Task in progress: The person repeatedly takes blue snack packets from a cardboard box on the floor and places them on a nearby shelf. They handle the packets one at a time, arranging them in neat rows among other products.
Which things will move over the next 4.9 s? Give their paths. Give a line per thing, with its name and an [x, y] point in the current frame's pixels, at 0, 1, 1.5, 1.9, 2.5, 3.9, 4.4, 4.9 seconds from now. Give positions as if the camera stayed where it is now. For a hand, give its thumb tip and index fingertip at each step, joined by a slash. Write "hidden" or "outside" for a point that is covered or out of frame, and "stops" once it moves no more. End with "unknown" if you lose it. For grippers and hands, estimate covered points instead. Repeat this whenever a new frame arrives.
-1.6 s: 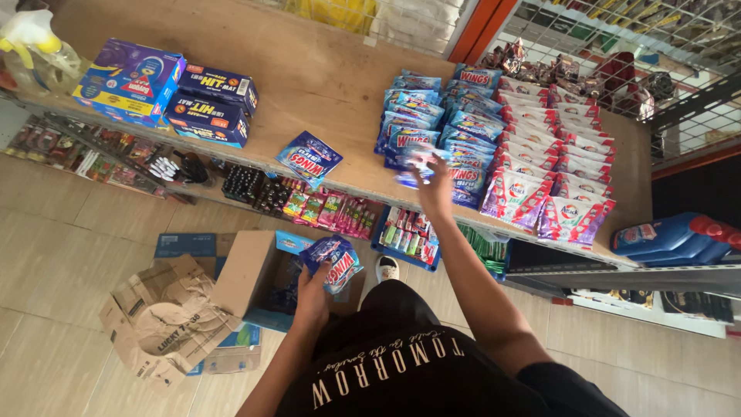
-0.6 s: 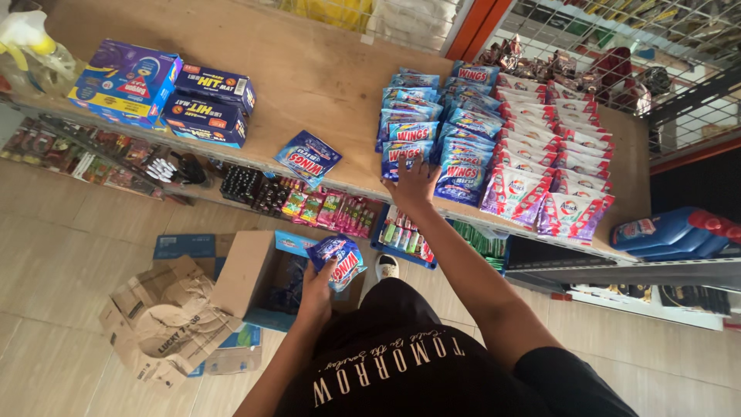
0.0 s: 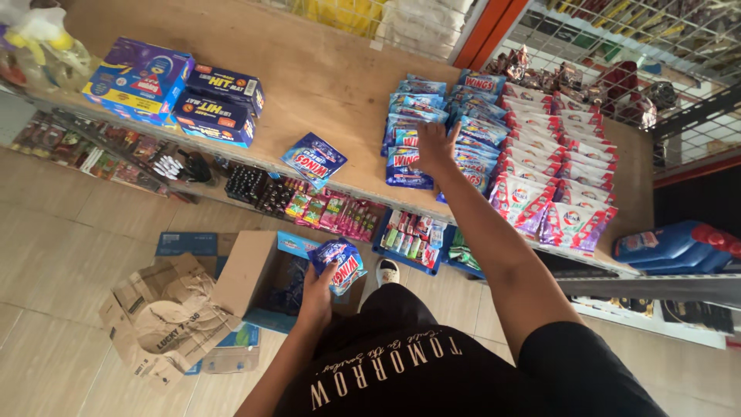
blue Wings packet: [408, 167] [397, 164] [403, 152] [407, 153] [408, 146] [408, 153] stops
blue Wings packet: [339, 265] [338, 263] [340, 264] [342, 264] [341, 263] [375, 257] [373, 266] [378, 274]
left hand: [333, 263]/[332, 251] [333, 261]/[332, 250] [334, 261]/[332, 250] [337, 261]/[336, 250] [336, 263]/[334, 251] [364, 266]/[368, 260] [364, 264]/[367, 260] [370, 270]/[370, 267]
right hand: [409, 167]/[421, 122] [406, 157]/[411, 141] [418, 144]/[417, 137] [397, 170]/[406, 138] [396, 160]/[413, 135] [385, 263]/[381, 254] [381, 272]/[379, 263] [383, 274]/[382, 265]

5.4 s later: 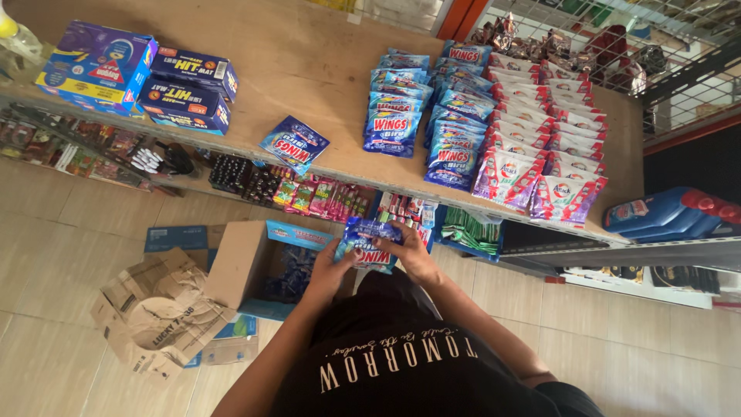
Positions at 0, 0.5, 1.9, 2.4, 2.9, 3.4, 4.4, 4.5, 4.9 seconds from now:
blue Wings packet: [370, 244] [368, 251] [378, 265] [363, 247] [372, 260] [374, 239] [371, 244] stops
left hand: [356, 252]/[356, 244] [356, 252]/[354, 247] [365, 271]/[359, 249] [354, 256]/[347, 240] [365, 261]/[356, 259] [358, 248]/[352, 234] [365, 254]/[367, 242] stops
right hand: [377, 245]/[376, 235] [379, 245]/[377, 245] [391, 273]/[400, 268] [378, 257]/[386, 227] [381, 269]/[382, 251] [384, 245]/[382, 236] stops

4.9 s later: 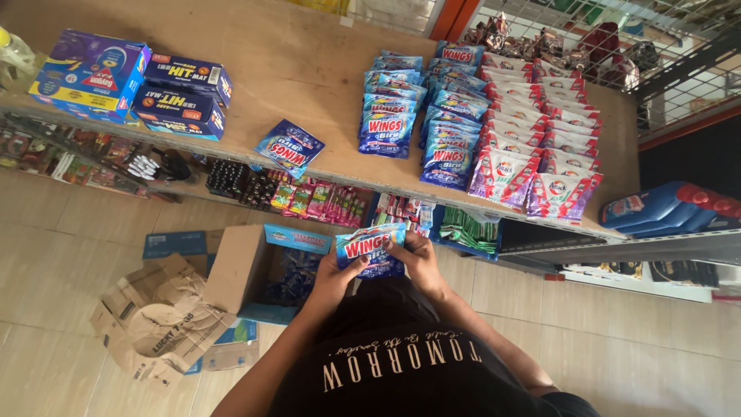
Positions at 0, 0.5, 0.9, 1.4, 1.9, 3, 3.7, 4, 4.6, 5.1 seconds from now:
blue Wings packet: [370, 250] [370, 244] [366, 244] [377, 189] [380, 135] stops
blue Wings packet: [289, 148] [289, 148] [289, 148] [289, 148] [289, 148] [289, 148] [298, 150] [324, 221] [329, 244] [348, 249]
left hand: [364, 259]/[366, 249] [368, 257]/[366, 247] [362, 255]/[363, 247] [345, 251]/[336, 232] [333, 258]/[330, 243] [335, 258]/[334, 246] [332, 258]/[331, 246] [328, 255]/[317, 236] [322, 249]/[329, 239] [344, 251]/[344, 243]
right hand: [387, 244]/[382, 240] [381, 253]/[377, 243] [377, 255]/[374, 245] [386, 203]/[382, 198] [386, 161]/[401, 133] [307, 182]/[308, 143] [313, 175]/[308, 163] [334, 218]/[341, 217] [350, 251]/[344, 234] [369, 248]/[362, 236]

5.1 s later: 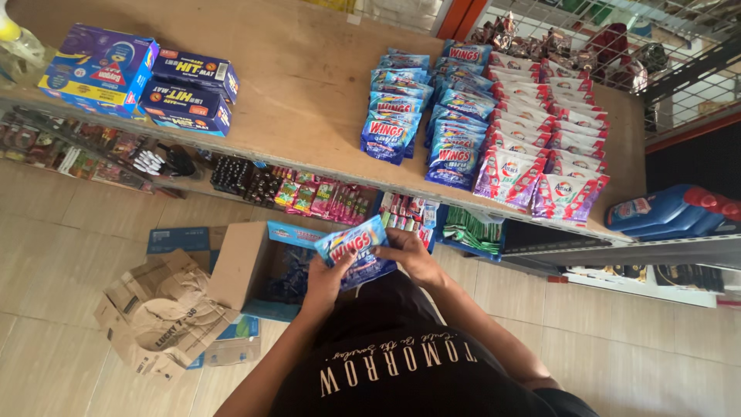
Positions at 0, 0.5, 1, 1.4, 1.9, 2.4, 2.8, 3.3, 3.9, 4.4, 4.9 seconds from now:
right hand: [375, 251]/[369, 238] [380, 252]/[374, 248] [380, 253]/[374, 247] [379, 255]/[374, 249] [376, 260]/[374, 254] [377, 261]/[373, 255] [375, 260]/[371, 255] [376, 261]/[374, 255] [380, 253]/[377, 248] [386, 254]/[380, 253] [389, 247]/[381, 247]

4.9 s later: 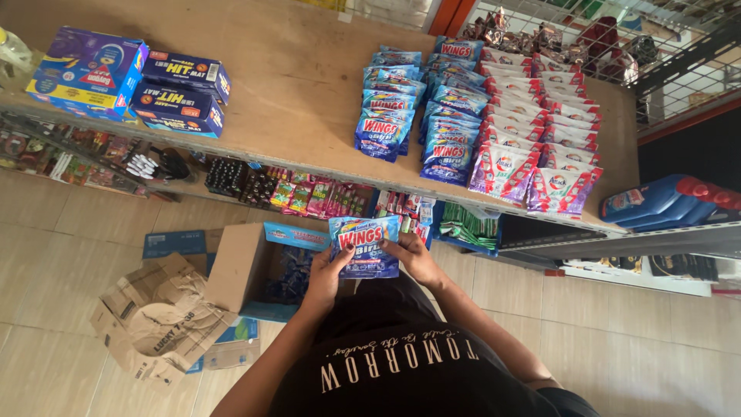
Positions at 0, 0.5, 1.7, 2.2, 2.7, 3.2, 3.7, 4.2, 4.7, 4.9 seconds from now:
blue Wings packet: [365, 247] [362, 246] [369, 235] [370, 234] [369, 231] [369, 229] [377, 134] [380, 139] [381, 136] [382, 132]
left hand: [349, 249]/[357, 245] [348, 248]/[356, 245] [351, 245]/[359, 241] [351, 244]/[359, 240] [351, 242]/[359, 242] [352, 241]/[359, 238] [337, 245]/[339, 236] stops
right hand: [385, 245]/[377, 244] [381, 254]/[378, 254] [383, 254]/[377, 251] [382, 251]/[375, 249] [379, 256]/[375, 258] [385, 240]/[380, 236] [390, 151]/[397, 140] [355, 177]/[361, 147] [360, 172]/[364, 147] [362, 167]/[366, 143]

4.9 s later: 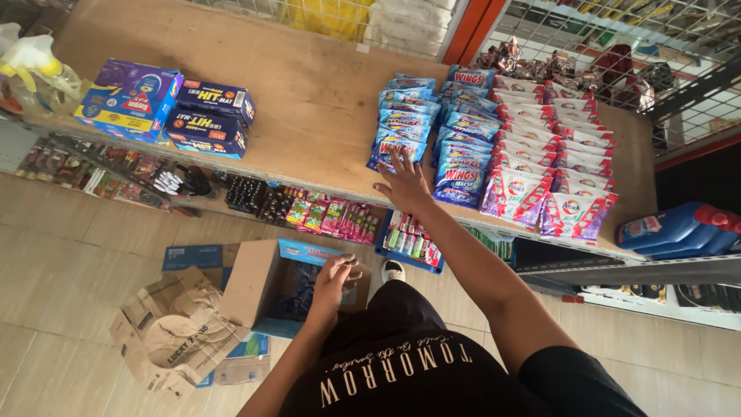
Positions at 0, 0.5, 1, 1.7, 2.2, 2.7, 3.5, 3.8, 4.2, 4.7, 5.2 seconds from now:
left hand: [346, 266]/[351, 258] [348, 268]/[353, 260] [346, 270]/[353, 261] [348, 267]/[355, 259] [348, 265]/[354, 258] [349, 267]/[356, 260] [365, 281]/[370, 274] [395, 293]/[395, 289] [398, 317]/[394, 314] [324, 410]/[319, 407] [305, 363]/[302, 359]
right hand: [375, 188]/[378, 165] [377, 180]/[378, 160] [383, 175]/[382, 155] [444, 138]/[459, 107] [426, 185]/[446, 158] [423, 185]/[445, 155] [387, 306]/[382, 272] [405, 322]/[401, 290] [428, 327]/[413, 295] [370, 348]/[347, 327] [331, 345]/[314, 324]

